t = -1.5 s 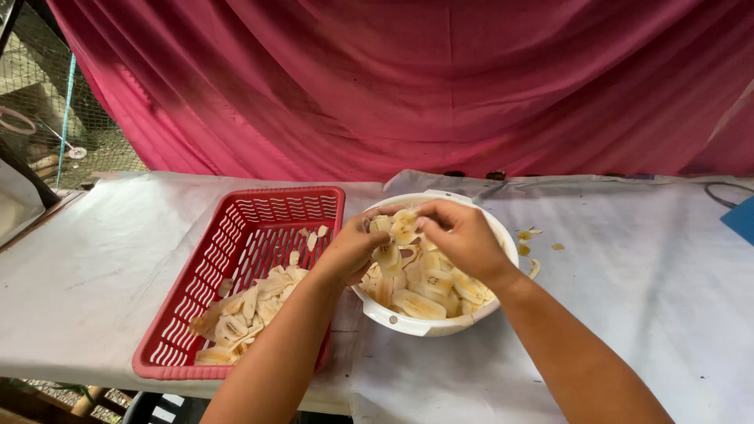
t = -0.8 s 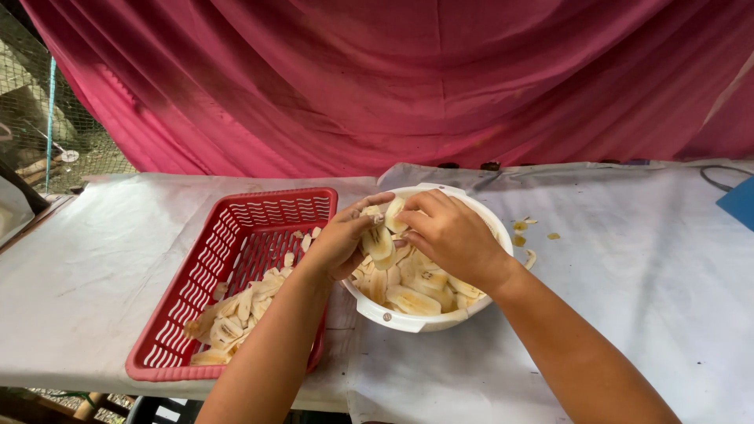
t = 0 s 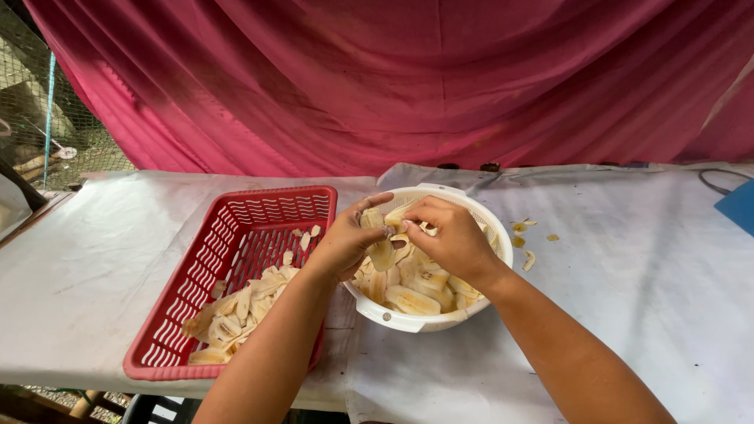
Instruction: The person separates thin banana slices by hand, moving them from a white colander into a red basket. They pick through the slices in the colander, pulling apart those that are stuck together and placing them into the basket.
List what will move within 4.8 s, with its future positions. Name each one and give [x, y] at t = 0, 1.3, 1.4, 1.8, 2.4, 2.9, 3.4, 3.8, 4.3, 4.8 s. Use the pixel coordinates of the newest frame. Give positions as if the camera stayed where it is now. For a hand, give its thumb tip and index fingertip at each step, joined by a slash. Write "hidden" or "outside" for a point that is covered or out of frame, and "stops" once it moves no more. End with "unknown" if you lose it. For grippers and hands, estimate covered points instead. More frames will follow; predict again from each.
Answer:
bunch of banana slices: [381, 238] [364, 222] [365, 221] [377, 225] [396, 220] [397, 210] [382, 216] [402, 217] [430, 204] [422, 207]
left hand: [392, 228]/[394, 197] [350, 193]/[367, 179] [348, 193]/[367, 184] [373, 206]/[383, 188] [383, 217]/[382, 197] [383, 206]/[396, 193] [389, 214]/[392, 201] [391, 217]/[391, 203] [373, 201]/[371, 193] [405, 222]/[403, 214]
right hand: [408, 226]/[403, 220] [436, 208]/[433, 200] [415, 230]/[411, 217] [397, 241]/[392, 230] [406, 227]/[406, 218] [431, 198]/[427, 195] [451, 193]/[446, 176] [428, 218]/[415, 203] [442, 203]/[431, 189] [436, 200]/[427, 185]

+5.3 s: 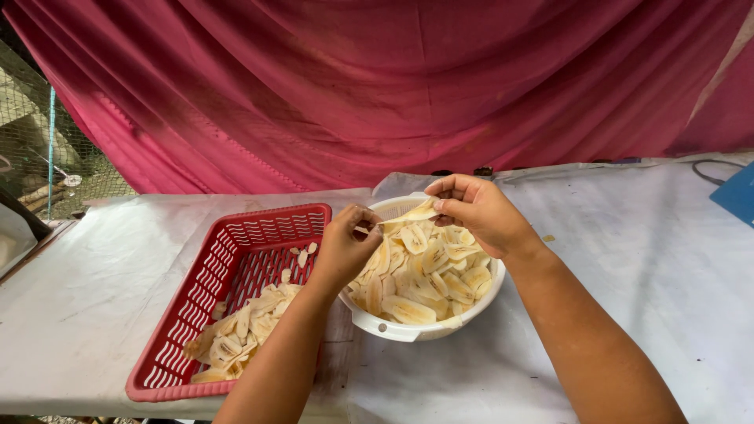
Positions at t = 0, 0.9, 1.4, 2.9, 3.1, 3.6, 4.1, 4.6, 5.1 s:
bunch of banana slices: hidden hidden hidden [241, 286] [235, 264] [364, 252] [355, 240] [364, 236] [358, 227]
left hand: [380, 228]/[376, 226] [317, 200]/[332, 188] [269, 301]/[244, 316] [229, 271]/[233, 247] [217, 249]/[226, 231] [361, 228]/[365, 214] [334, 224]/[345, 213] [351, 232]/[354, 210] [336, 225]/[340, 202]
right hand: [437, 204]/[428, 194] [450, 193]/[440, 177] [434, 201]/[426, 185] [420, 214]/[410, 198] [413, 220]/[403, 202] [377, 259]/[366, 240] [390, 246]/[382, 245] [378, 261]/[372, 247] [396, 267]/[382, 256]

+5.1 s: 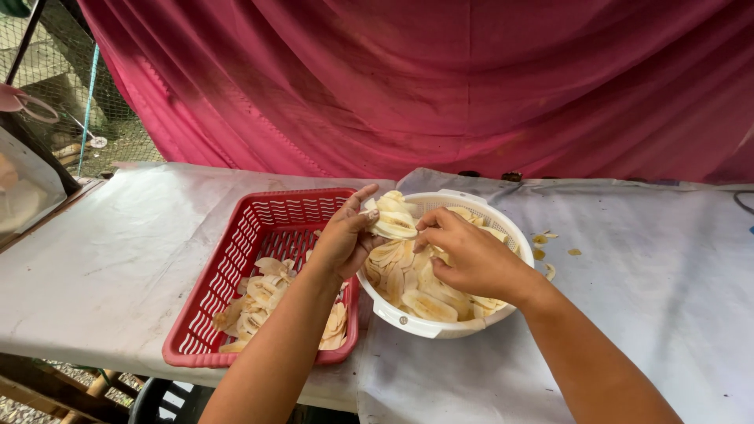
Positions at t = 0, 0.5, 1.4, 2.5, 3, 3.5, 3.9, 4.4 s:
bunch of banana slices: [392, 217] [399, 223] [401, 228] [404, 234] [407, 239] [411, 245] [405, 227] [408, 233]
left hand: [371, 212]/[376, 189] [380, 215]/[392, 197] [396, 241]/[400, 202] [398, 237]/[403, 198] [411, 269]/[423, 207] [412, 248]/[417, 198] [387, 212]/[403, 194] [387, 207]/[412, 207]
right hand: [433, 262]/[421, 249] [412, 250]/[411, 231] [421, 250]/[415, 236] [472, 202]/[467, 195] [415, 255]/[403, 241] [483, 193]/[480, 180] [418, 250]/[415, 236] [427, 242]/[417, 228]

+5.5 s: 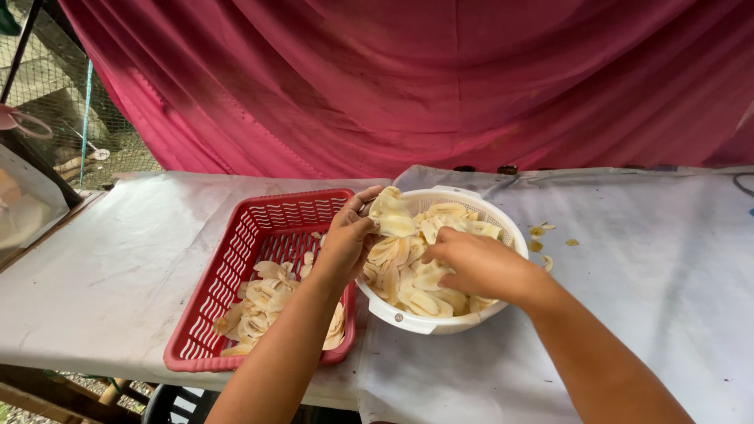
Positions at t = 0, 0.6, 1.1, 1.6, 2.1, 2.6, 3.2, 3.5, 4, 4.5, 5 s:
bunch of banana slices: [391, 213] [411, 240] [410, 232] [412, 237] [406, 229] [411, 238] [401, 219] [401, 215] [390, 208] [383, 205] [379, 213]
left hand: [377, 222]/[384, 185] [396, 237]/[413, 229] [399, 229]/[410, 220] [402, 233]/[413, 226] [397, 225]/[409, 219] [403, 235]/[416, 218] [386, 228]/[400, 192] [386, 235]/[400, 193] [382, 207]/[382, 188] [379, 207]/[373, 187] [352, 191]/[386, 201]
right hand: [444, 280]/[425, 263] [434, 209]/[435, 200] [426, 231]/[421, 218] [426, 228]/[420, 216] [471, 201]/[469, 198] [448, 219]/[439, 208] [415, 240]/[414, 221] [415, 238]/[423, 223] [406, 224]/[400, 217] [397, 195]/[386, 190] [384, 193]/[376, 187]

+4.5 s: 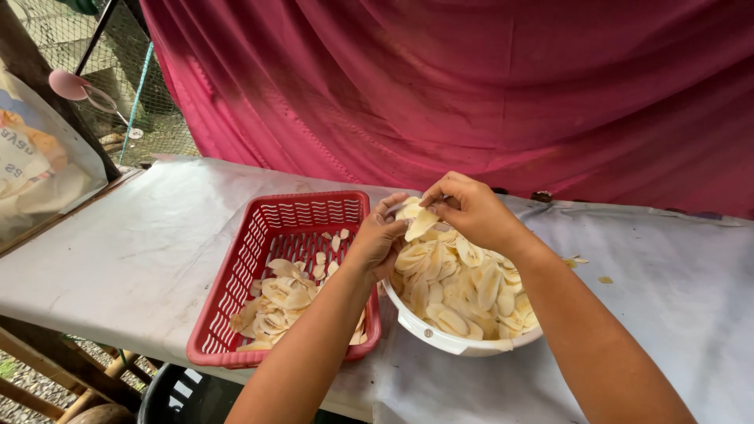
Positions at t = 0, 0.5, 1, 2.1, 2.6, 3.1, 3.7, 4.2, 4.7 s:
bunch of banana slices: [416, 218] [411, 225] [426, 223] [415, 209] [404, 204] [408, 210] [405, 209] [417, 204] [405, 205]
left hand: [410, 219]/[407, 197] [385, 199]/[418, 214] [415, 218]/[428, 216] [408, 208]/[414, 201] [392, 206]/[394, 186] [402, 222]/[398, 189] [392, 214]/[396, 188] [394, 208]/[401, 193] [404, 212]/[399, 193]
right hand: [434, 209]/[423, 203] [421, 206]/[414, 199] [425, 168]/[425, 164] [443, 198]/[443, 193] [443, 200]/[440, 185] [451, 185]/[443, 173] [430, 199]/[431, 189] [445, 189]/[437, 178] [451, 178]/[449, 168]

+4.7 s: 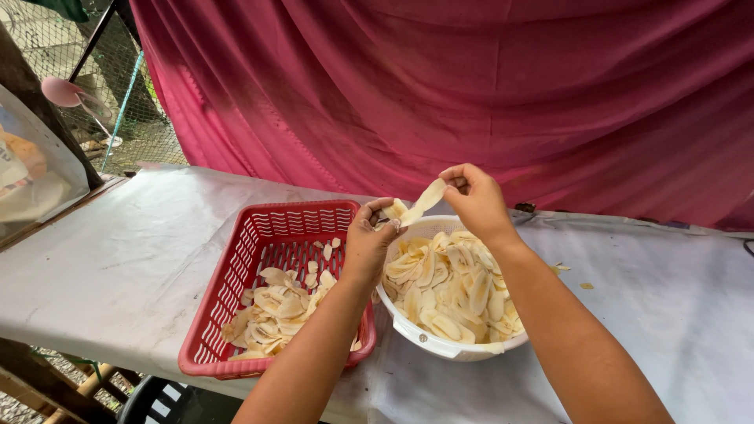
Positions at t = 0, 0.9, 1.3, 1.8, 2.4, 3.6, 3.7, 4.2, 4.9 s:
bunch of banana slices: [399, 213] [397, 208] [419, 196] hidden hidden hidden hidden hidden hidden
bunch of banana slices: hidden hidden hidden hidden hidden [405, 222] [436, 228] [397, 211] [437, 233]
left hand: [398, 220]/[394, 202] [388, 211]/[385, 199] [377, 206]/[377, 195] [365, 200]/[383, 186] [371, 218]/[378, 206] [404, 234]/[410, 221] [428, 236]/[436, 225] [393, 209]/[405, 204] [440, 246]/[436, 240]
right hand: [444, 188]/[442, 179] [436, 198]/[437, 188] [428, 202]/[422, 191] [404, 230]/[399, 219] [430, 213]/[424, 202] [449, 241]/[443, 217] [453, 238]/[449, 214] [462, 228]/[460, 220] [450, 233]/[446, 223]

